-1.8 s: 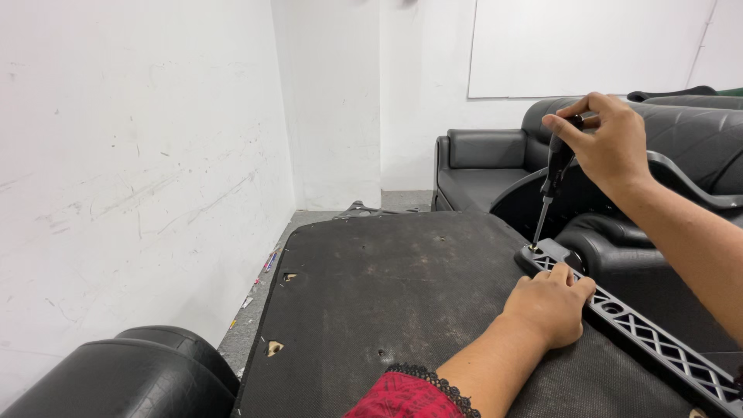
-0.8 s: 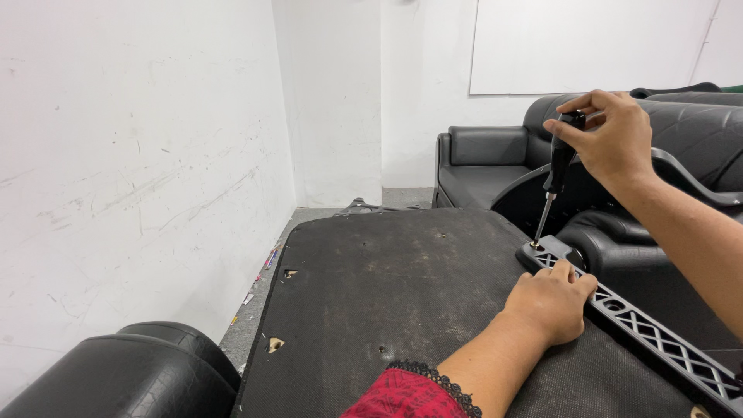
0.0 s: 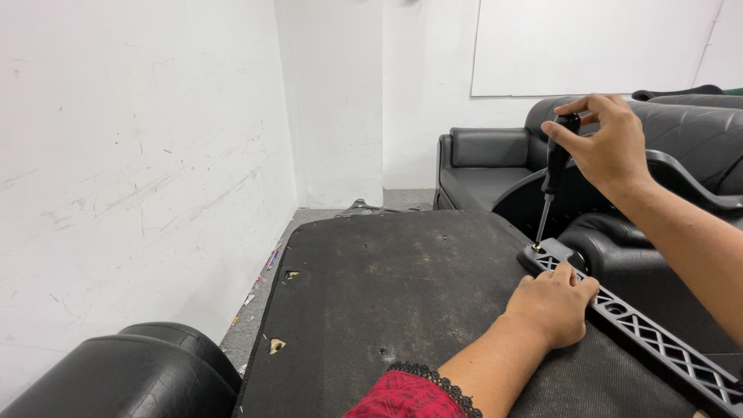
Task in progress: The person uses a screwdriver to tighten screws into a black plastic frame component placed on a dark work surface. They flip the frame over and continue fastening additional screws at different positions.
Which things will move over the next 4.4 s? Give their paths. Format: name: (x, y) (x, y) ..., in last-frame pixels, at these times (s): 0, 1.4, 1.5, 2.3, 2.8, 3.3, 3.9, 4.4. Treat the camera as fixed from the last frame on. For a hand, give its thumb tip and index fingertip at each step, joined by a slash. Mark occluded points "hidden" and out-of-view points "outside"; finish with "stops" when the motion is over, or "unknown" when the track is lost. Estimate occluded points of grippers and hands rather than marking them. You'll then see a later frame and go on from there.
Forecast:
right hand: (544, 128)/(562, 119) (552, 122)/(560, 117) (547, 124)/(562, 119) (557, 129)/(563, 116) (563, 128)/(572, 117) (549, 130)/(568, 122) (542, 127)/(559, 122) (560, 121)/(559, 113)

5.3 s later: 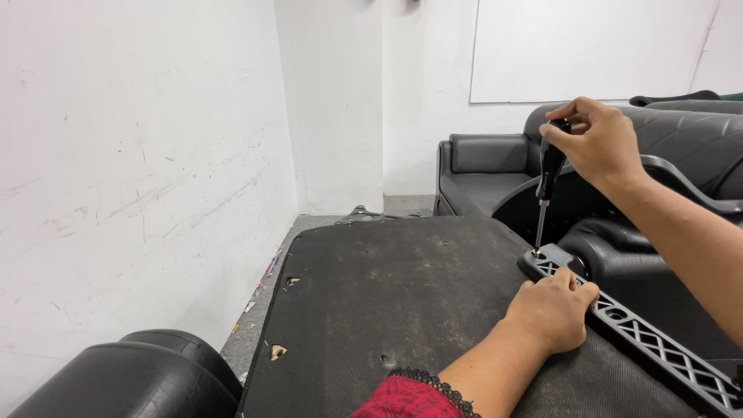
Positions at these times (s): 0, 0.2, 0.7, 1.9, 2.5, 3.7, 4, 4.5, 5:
right hand: (544, 130)/(554, 121) (545, 131)/(560, 127) (549, 131)/(559, 120) (545, 133)/(544, 122) (547, 131)/(554, 108) (526, 138)/(548, 127) (549, 130)/(552, 119) (531, 144)/(553, 126) (548, 148)/(553, 120)

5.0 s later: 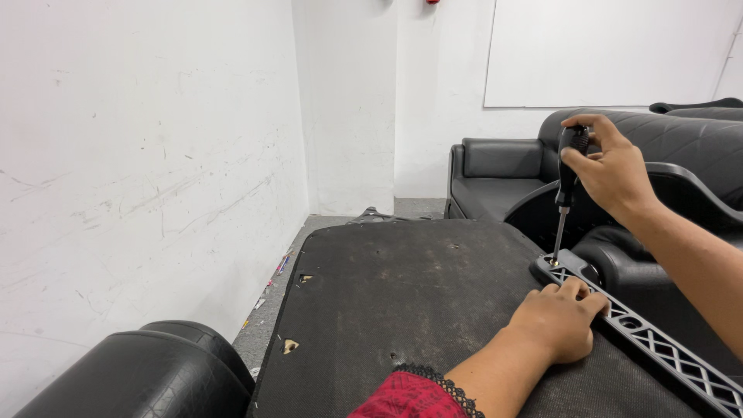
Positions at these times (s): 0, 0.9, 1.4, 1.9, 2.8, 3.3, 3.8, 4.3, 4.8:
black-handled screwdriver: (568, 187) (547, 239) (518, 312) (527, 330) (528, 333) (527, 333) (560, 338) (618, 352) (639, 386)
black plastic armrest frame: (636, 327) (625, 330) (625, 330) (625, 330) (625, 330) (625, 330) (632, 341) (652, 375) (674, 413)
metal screw: (555, 262) (555, 262) (555, 262) (546, 259) (547, 259) (557, 255) (612, 294) (684, 341) outside
left hand: (584, 328)/(606, 310) (501, 242)/(518, 261) (518, 273)/(518, 260) (534, 292)/(528, 270) (539, 294)/(531, 271) (539, 294)/(531, 273) (583, 289)/(589, 273) (658, 309)/(668, 303) (703, 366)/(710, 374)
right hand: (564, 152)/(570, 125) (536, 256)/(553, 203) (551, 261)/(545, 248) (554, 264)/(554, 260) (552, 258)/(552, 263) (562, 244)/(555, 255) (629, 282)/(610, 295) (711, 333)/(681, 342) outside

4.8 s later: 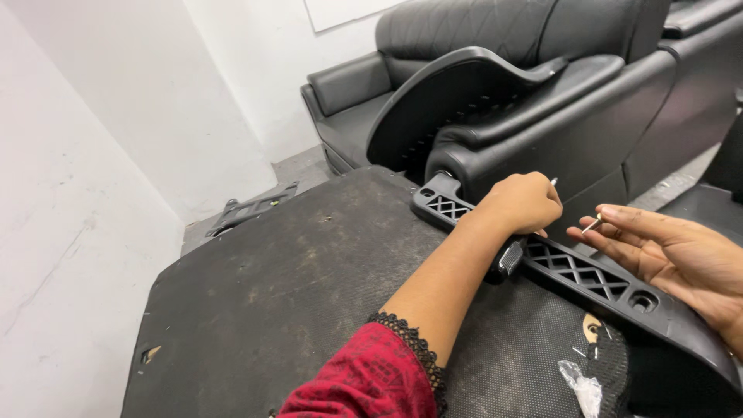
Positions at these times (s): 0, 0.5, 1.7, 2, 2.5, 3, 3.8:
black-handled screwdriver: (513, 247) (514, 269) (505, 270) (476, 244) (441, 242) (414, 207) (294, 87)
black plastic armrest frame: (540, 258) (552, 288) (546, 289) (531, 271) (526, 260) (520, 220) (448, 165)
left hand: (548, 208)/(555, 210) (551, 225)/(559, 225) (546, 230)/(556, 233) (515, 204)/(531, 199) (504, 224)/(491, 225) (507, 204)/(493, 179) outside
right hand: (613, 205)/(597, 221) (691, 329)/(681, 303) (684, 304)/(684, 288) (582, 283)/(566, 262) (534, 298)/(552, 278) (543, 267)/(561, 219) (484, 145)/(482, 105)

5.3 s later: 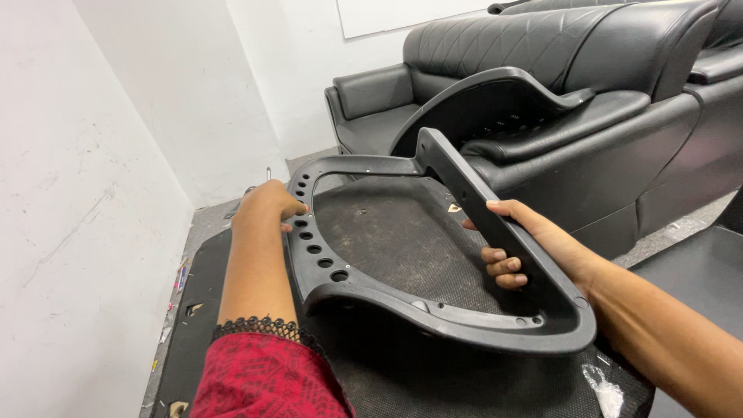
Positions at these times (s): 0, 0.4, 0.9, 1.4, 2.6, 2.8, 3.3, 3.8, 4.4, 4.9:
black-handled screwdriver: (268, 180) (253, 288) (229, 313) (213, 311) (189, 229) (210, 181) (227, 176) (315, 195) (342, 184) (383, 154)
black plastic armrest frame: (412, 250) (403, 255) (368, 267) (377, 267) (362, 240) (369, 244) (380, 242) (378, 247) (383, 236) (388, 216)
left hand: (306, 211)/(286, 216) (300, 229)/(272, 260) (268, 252)/(248, 289) (246, 225)/(238, 264) (226, 250)/(213, 248) (228, 206)/(228, 203) (153, 119)/(112, 82) (279, 145)/(241, 113) (269, 213)/(237, 208) (281, 235)/(263, 198)
right hand: (493, 206)/(465, 228) (471, 210)/(457, 241) (423, 224)/(450, 238) (449, 222)/(446, 234) (419, 210)/(420, 209) (417, 214)/(424, 204) (407, 203)/(440, 158) (341, 235)/(349, 208) (385, 152)/(380, 167) (424, 105)/(415, 127)

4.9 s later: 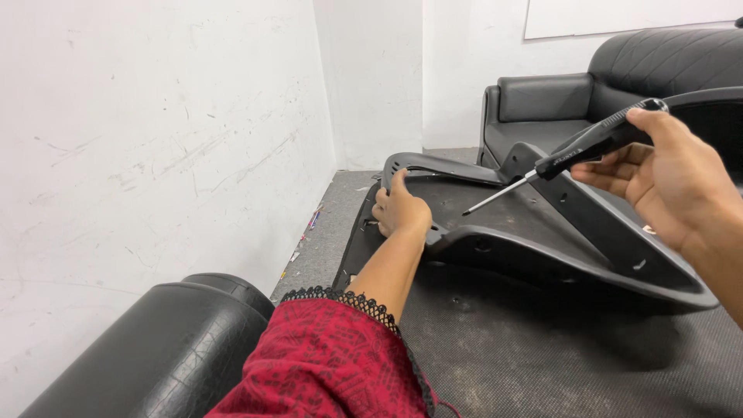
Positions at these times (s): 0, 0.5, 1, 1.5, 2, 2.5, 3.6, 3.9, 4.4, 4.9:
black-handled screwdriver: (563, 159) (548, 169) (547, 172) (543, 142) (575, 133) (551, 154) (547, 152) (548, 153) (529, 154) (547, 152)
black plastic armrest frame: (522, 226) (517, 218) (490, 200) (482, 219) (506, 238) (505, 228) stops
left hand: (409, 212)/(402, 173) (435, 212)/(446, 212) (446, 214)/(428, 225) (466, 230)/(455, 241) (540, 261)/(531, 275) (513, 256)/(532, 253) (516, 251)/(527, 242) (515, 252)/(524, 244) (518, 252)/(526, 244) (532, 232)/(541, 224)
right hand: (640, 117)/(616, 139) (614, 134)/(602, 144) (602, 131)/(595, 141) (550, 134)/(565, 118) (570, 95)/(581, 83) (545, 118)/(560, 93) (543, 124)/(590, 59) (546, 122)/(584, 53) (527, 137)/(568, 79) (532, 149)/(580, 50)

